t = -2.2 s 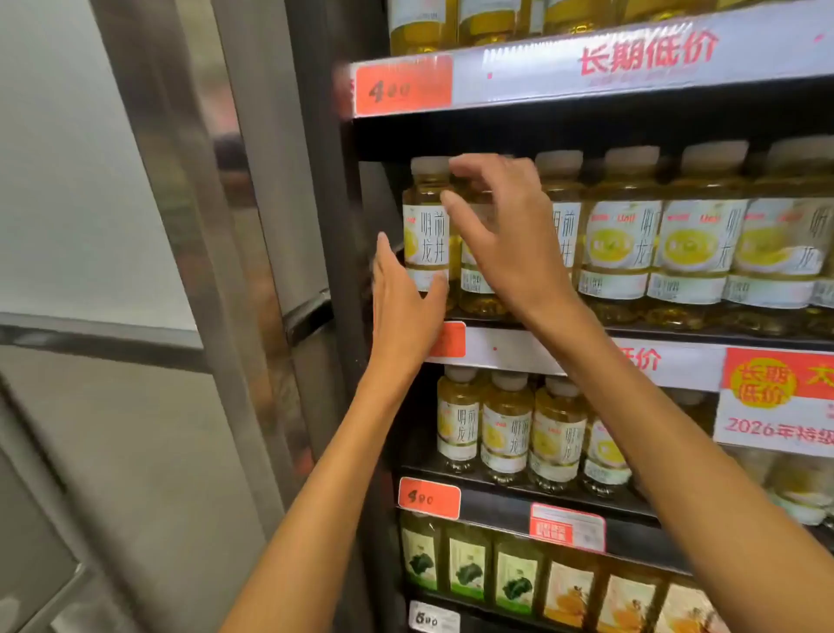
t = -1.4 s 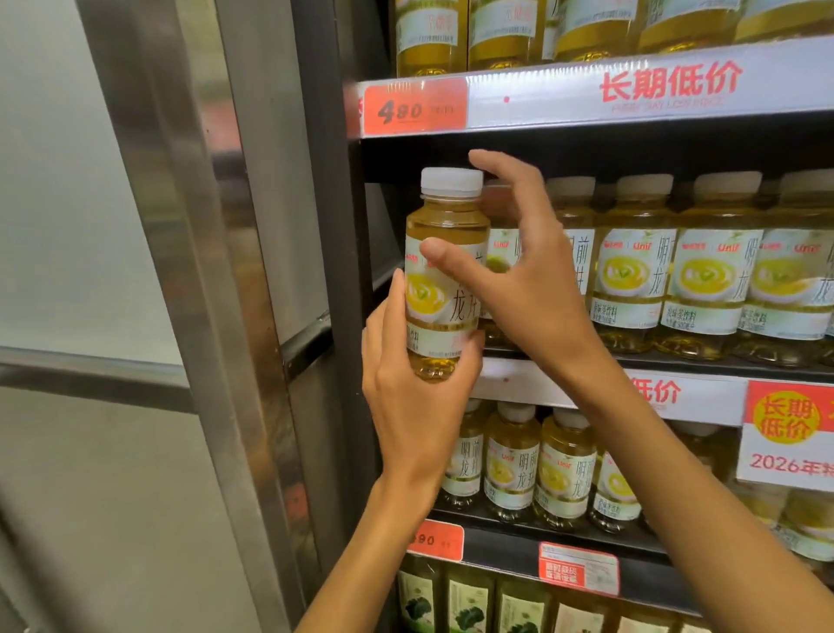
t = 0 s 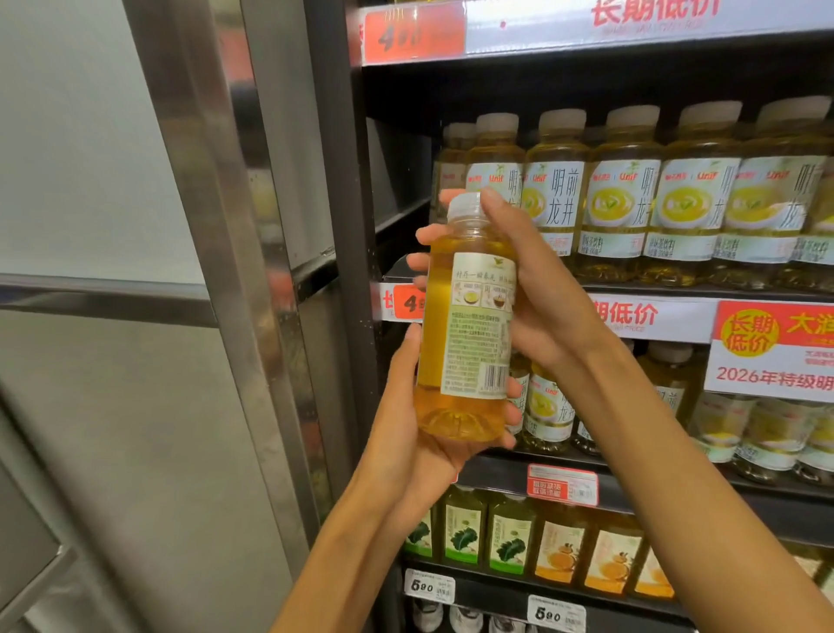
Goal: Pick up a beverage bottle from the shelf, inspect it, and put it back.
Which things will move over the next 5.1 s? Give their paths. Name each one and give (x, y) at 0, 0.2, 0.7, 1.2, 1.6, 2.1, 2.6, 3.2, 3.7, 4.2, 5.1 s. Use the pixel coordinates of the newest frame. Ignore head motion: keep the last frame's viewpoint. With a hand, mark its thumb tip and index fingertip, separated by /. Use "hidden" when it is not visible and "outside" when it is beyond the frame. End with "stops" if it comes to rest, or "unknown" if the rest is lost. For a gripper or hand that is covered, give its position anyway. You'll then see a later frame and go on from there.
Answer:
white-capped green tea bottle: (468, 320) (474, 324) (477, 332) (478, 343) (480, 341) (488, 345) (473, 337) (458, 327) (456, 297) (436, 200) (432, 189)
left hand: (424, 322)/(503, 338) (427, 333)/(485, 326) (445, 337)/(523, 366) (439, 320)/(526, 351) (464, 335)/(509, 338) (462, 335)/(545, 337) (498, 371)/(519, 345) (496, 390)/(459, 321) (498, 369)/(449, 298) (451, 249)/(416, 206) (450, 236)/(411, 211)
right hand: (475, 196)/(434, 197) (471, 204)/(444, 199) (484, 195)/(447, 201) (475, 208)/(441, 209) (482, 210)/(453, 219) (460, 252)/(441, 274) (465, 217)/(429, 230) (465, 283)/(441, 221) (449, 270)/(446, 177) (435, 138)/(447, 90) (476, 140)/(455, 107)

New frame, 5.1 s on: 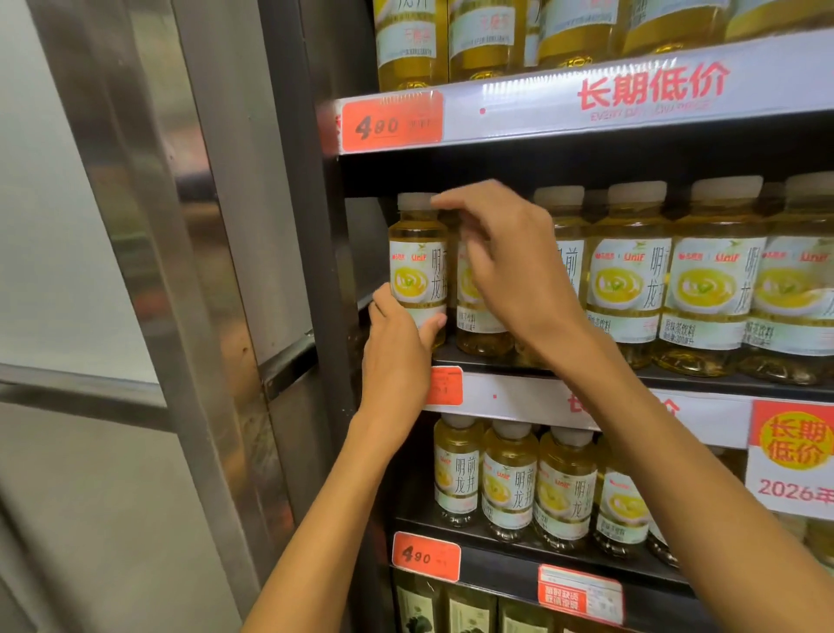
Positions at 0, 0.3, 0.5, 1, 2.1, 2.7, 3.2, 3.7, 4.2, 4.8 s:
white-capped green tea bottle: (476, 281) (476, 281) (476, 281) (488, 275) (530, 383) (531, 414) (543, 418) (547, 421) (532, 429) (544, 423)
left hand: (443, 311)/(403, 283) (441, 326)/(379, 272) (449, 330)/(402, 276) (510, 340)/(461, 285) (476, 383)/(584, 420) (492, 397)/(597, 432) (495, 403)/(594, 423) (539, 444)/(569, 418) (501, 447)/(599, 444) (568, 489)/(623, 479)
right hand: (462, 222)/(439, 188) (458, 219)/(475, 197) (463, 221)/(469, 181) (461, 239)/(478, 189) (548, 230)/(480, 248) (551, 273)/(489, 278) (560, 265)/(503, 257) (561, 282)/(511, 276) (523, 295)/(465, 325) (534, 284)/(483, 309)

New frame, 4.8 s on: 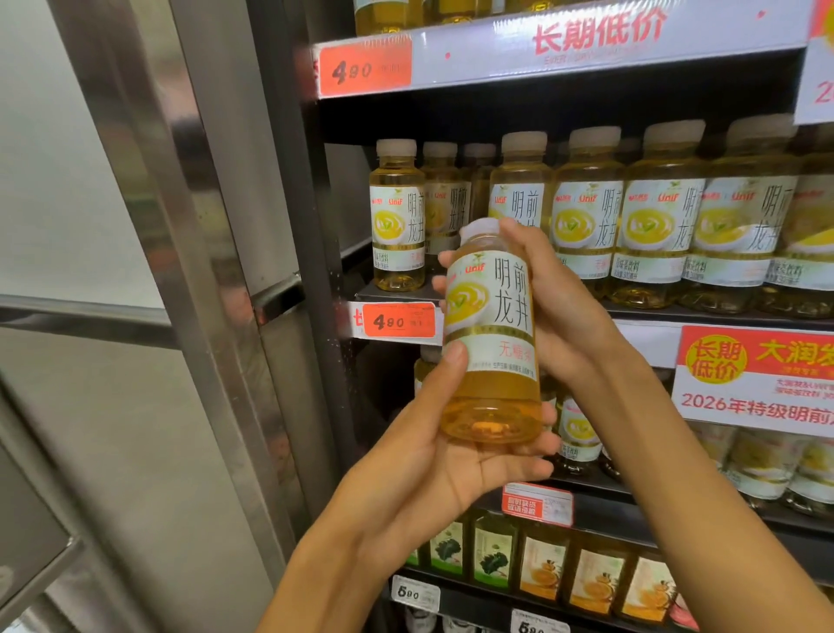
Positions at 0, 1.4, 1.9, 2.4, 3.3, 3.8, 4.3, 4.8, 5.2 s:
white-capped green tea bottle: (490, 333) (496, 316) (493, 309) (496, 324) (490, 331) (478, 327) (483, 302) (468, 220) (459, 225)
left hand: (485, 359)/(547, 372) (483, 366)/(488, 336) (465, 346)/(485, 324) (477, 349)/(503, 333) (455, 340)/(518, 338) (427, 311)/(547, 345) (493, 352)/(505, 327) (487, 283)/(459, 230) (473, 273)/(439, 238)
right hand: (490, 218)/(447, 243) (528, 208)/(475, 222) (513, 202)/(479, 200) (508, 209)/(463, 211) (499, 213)/(467, 222) (487, 220)/(453, 243) (485, 189)/(457, 177) (472, 145)/(475, 114) (477, 151)/(477, 123)

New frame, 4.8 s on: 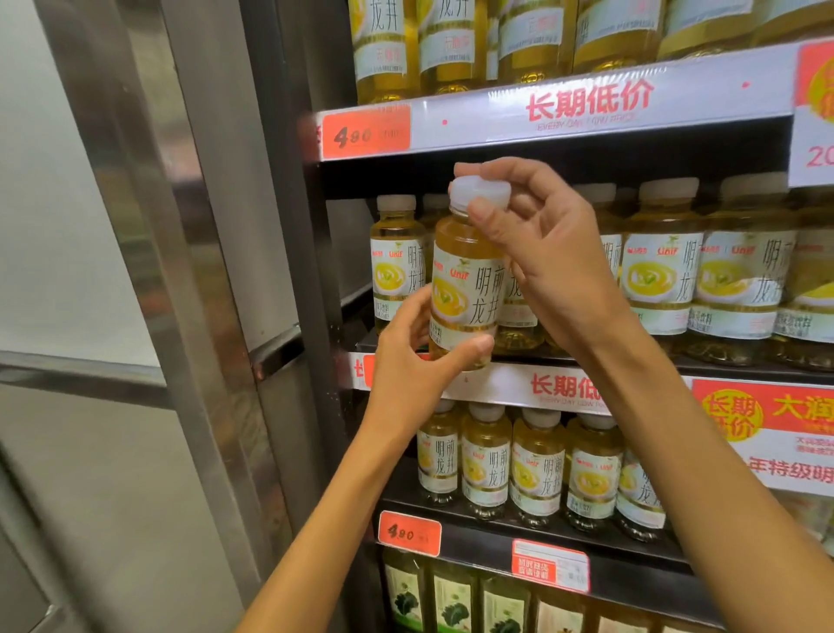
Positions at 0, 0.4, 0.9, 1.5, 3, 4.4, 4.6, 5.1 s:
white-capped green tea bottle: (468, 277) (459, 278) (448, 274) (456, 268) stops
white-capped green tea bottle: (519, 290) (519, 290) (519, 290) (519, 290) (534, 383) (546, 385) (550, 391) (536, 395)
left hand: (489, 337)/(459, 284) (475, 326)/(440, 289) (472, 332)/(420, 283) (475, 329)/(432, 294) (523, 404)/(554, 381) (506, 379)/(598, 407) (502, 392)/(578, 412) (494, 380)/(599, 416)
right hand: (470, 209)/(472, 177) (475, 210)/(474, 182) (448, 252)/(461, 184) (493, 220)/(507, 177) (557, 248)/(497, 266) (596, 234)/(513, 246) (590, 237)/(520, 248) (547, 263)/(497, 250)

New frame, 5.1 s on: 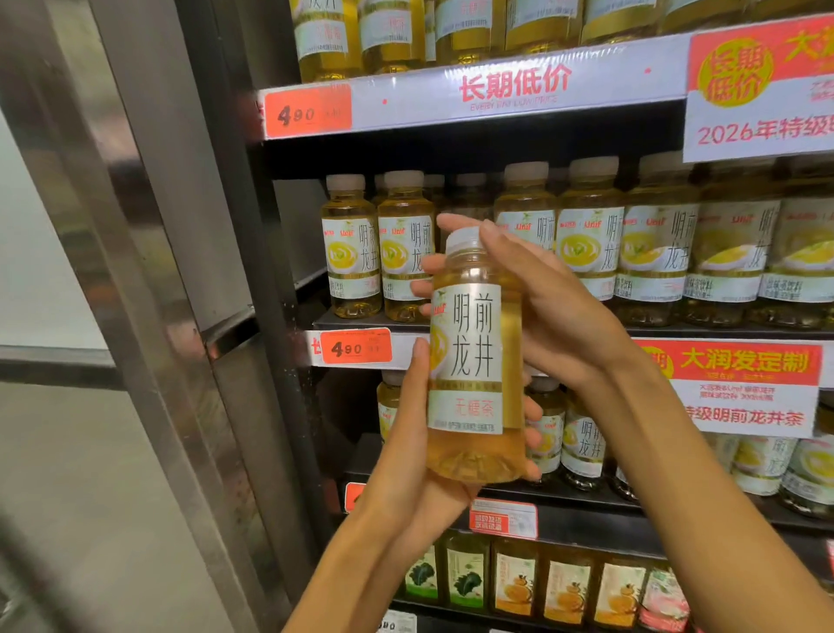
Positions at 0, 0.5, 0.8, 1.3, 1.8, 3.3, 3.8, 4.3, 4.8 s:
white-capped green tea bottle: (474, 358) (476, 355) (463, 346) (481, 345) (493, 326) (463, 251) stops
left hand: (432, 344)/(528, 372) (441, 341)/(526, 358) (420, 310)/(526, 321) (489, 364)/(535, 358) (515, 424)/(492, 343) (488, 311)/(445, 285) (472, 298)/(436, 267) (489, 302)/(476, 267) (520, 313)/(486, 265)
right hand: (477, 235)/(435, 225) (478, 233)/(442, 233) (465, 254)/(435, 289) (474, 231)/(438, 252) (489, 273)/(473, 198) (449, 219)/(473, 154) (472, 230)/(477, 195) (517, 181)/(548, 189) (506, 218)/(525, 161)

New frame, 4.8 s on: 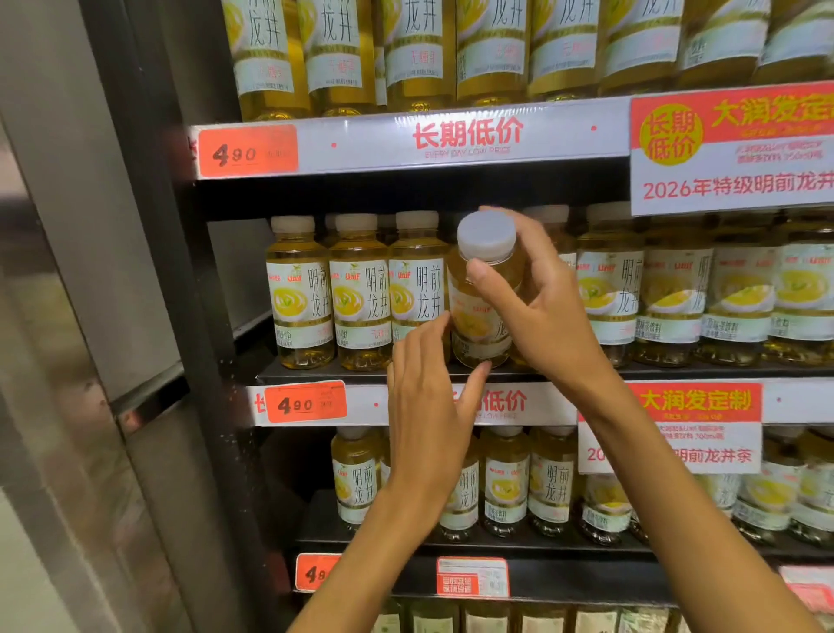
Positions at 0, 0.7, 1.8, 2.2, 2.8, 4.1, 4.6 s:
white-capped green tea bottle: (483, 292) (520, 376) (501, 408) (514, 423) (498, 418) (501, 392) (496, 378)
left hand: (483, 361)/(446, 311) (543, 445)/(531, 386) (456, 403)/(552, 429) (466, 408)/(565, 432) (461, 400)/(550, 424) (535, 465)/(511, 409) (516, 452)/(476, 360)
right hand: (466, 266)/(482, 209) (535, 252)/(487, 248) (527, 283)/(478, 261) (509, 274)/(466, 268) (498, 303)/(454, 313) (525, 307)/(483, 279) (549, 367)/(493, 283)

